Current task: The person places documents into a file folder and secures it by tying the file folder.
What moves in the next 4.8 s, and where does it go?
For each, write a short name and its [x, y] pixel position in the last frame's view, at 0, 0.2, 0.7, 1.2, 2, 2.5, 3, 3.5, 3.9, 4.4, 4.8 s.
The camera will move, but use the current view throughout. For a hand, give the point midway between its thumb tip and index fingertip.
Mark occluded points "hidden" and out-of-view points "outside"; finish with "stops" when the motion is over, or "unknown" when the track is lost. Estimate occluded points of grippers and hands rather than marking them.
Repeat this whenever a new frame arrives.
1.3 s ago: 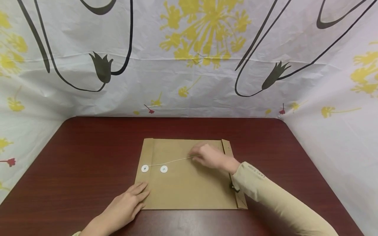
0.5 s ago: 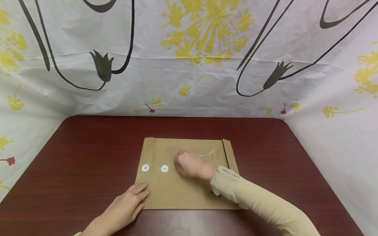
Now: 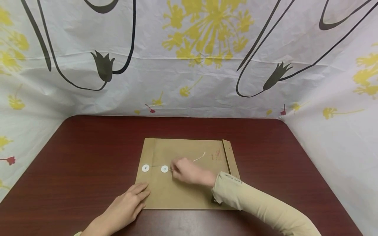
white closure string: [172, 170] [172, 170] [173, 176] [152, 176] [140, 172] [147, 170] [143, 166] stops
left hand: [151, 198] [151, 198] [151, 197] [150, 197] [150, 197] [150, 198] [150, 197] [143, 177] [145, 155] [143, 149] [142, 147]
right hand: [178, 173] [177, 172] [178, 182] [154, 182] [139, 171] [143, 157] [145, 146] [160, 144] [161, 147] stops

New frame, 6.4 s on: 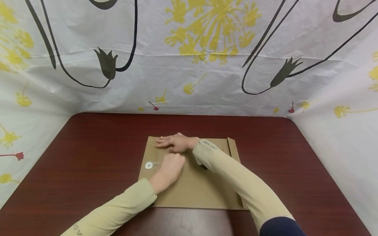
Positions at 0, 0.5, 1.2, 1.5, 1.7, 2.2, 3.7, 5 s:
left hand: [182, 163] [189, 168] [185, 174] [183, 177] [181, 176] [184, 175] [158, 185] [150, 191]
right hand: [164, 148] [164, 149] [164, 149] [164, 149] [164, 149] [164, 149] [164, 149] [179, 167]

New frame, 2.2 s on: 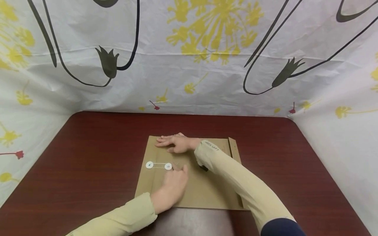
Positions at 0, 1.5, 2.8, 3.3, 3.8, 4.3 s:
left hand: [185, 175] [158, 185] [150, 191] [150, 191] [153, 191] [154, 198]
right hand: [165, 148] [165, 148] [180, 167] [174, 174] [174, 167] [213, 145]

